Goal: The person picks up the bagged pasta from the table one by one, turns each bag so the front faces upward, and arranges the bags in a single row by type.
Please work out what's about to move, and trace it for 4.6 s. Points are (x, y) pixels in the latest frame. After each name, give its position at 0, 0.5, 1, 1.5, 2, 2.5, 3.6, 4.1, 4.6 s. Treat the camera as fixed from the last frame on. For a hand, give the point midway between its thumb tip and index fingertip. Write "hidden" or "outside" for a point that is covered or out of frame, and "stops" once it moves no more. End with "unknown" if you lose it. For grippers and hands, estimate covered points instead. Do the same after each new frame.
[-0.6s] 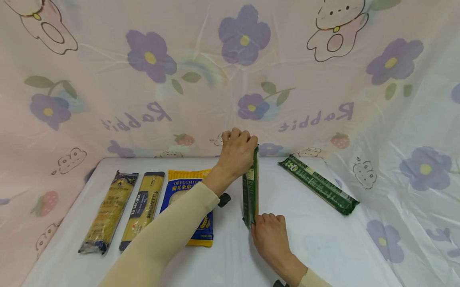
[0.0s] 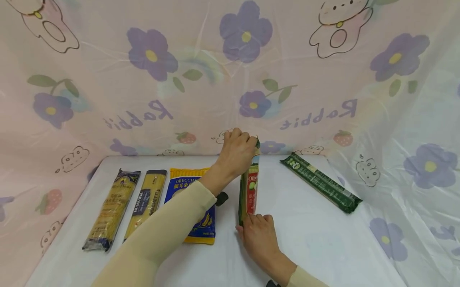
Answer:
green Olivoila spaghetti bag: (249, 183) (248, 186) (246, 184) (241, 198) (237, 199) (235, 204) stops
left hand: (255, 146) (253, 149) (238, 143) (232, 157) (230, 158) (235, 173) (243, 189) (245, 202) (246, 202)
right hand: (246, 228) (256, 215) (261, 216) (258, 227) (252, 224) (246, 218) (254, 211) (309, 181) (326, 185)

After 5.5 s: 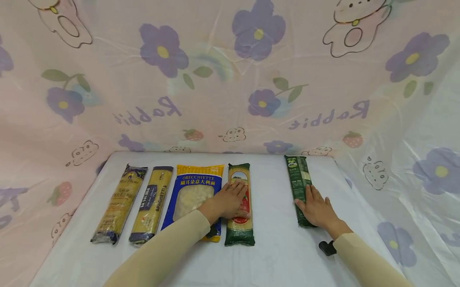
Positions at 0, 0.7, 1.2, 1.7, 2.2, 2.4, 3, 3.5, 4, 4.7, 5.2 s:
green Olivoila spaghetti bag: (302, 190) (270, 211) (272, 213) (274, 214) (279, 207) (282, 199) (286, 186) (282, 186) (275, 184) (274, 193) (277, 196)
left hand: (251, 201) (251, 202) (265, 178) (273, 175) (277, 163) (280, 151) (295, 147) (286, 147) (278, 145) (256, 150) (261, 154)
right hand: (304, 194) (272, 219) (289, 235) (291, 250) (292, 247) (291, 240) (286, 227) (279, 224) (281, 215) (292, 220) (293, 222)

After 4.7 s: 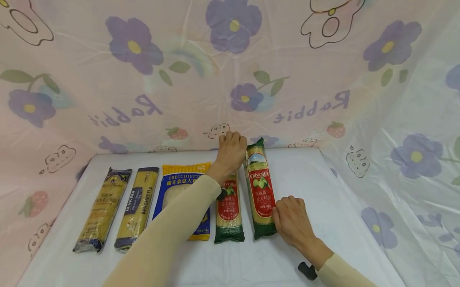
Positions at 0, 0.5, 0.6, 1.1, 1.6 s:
green Olivoila spaghetti bag: (260, 188) (263, 191) (263, 191) (264, 191) (262, 198)
left hand: (242, 145) (248, 149) (248, 150) (249, 150) (258, 186)

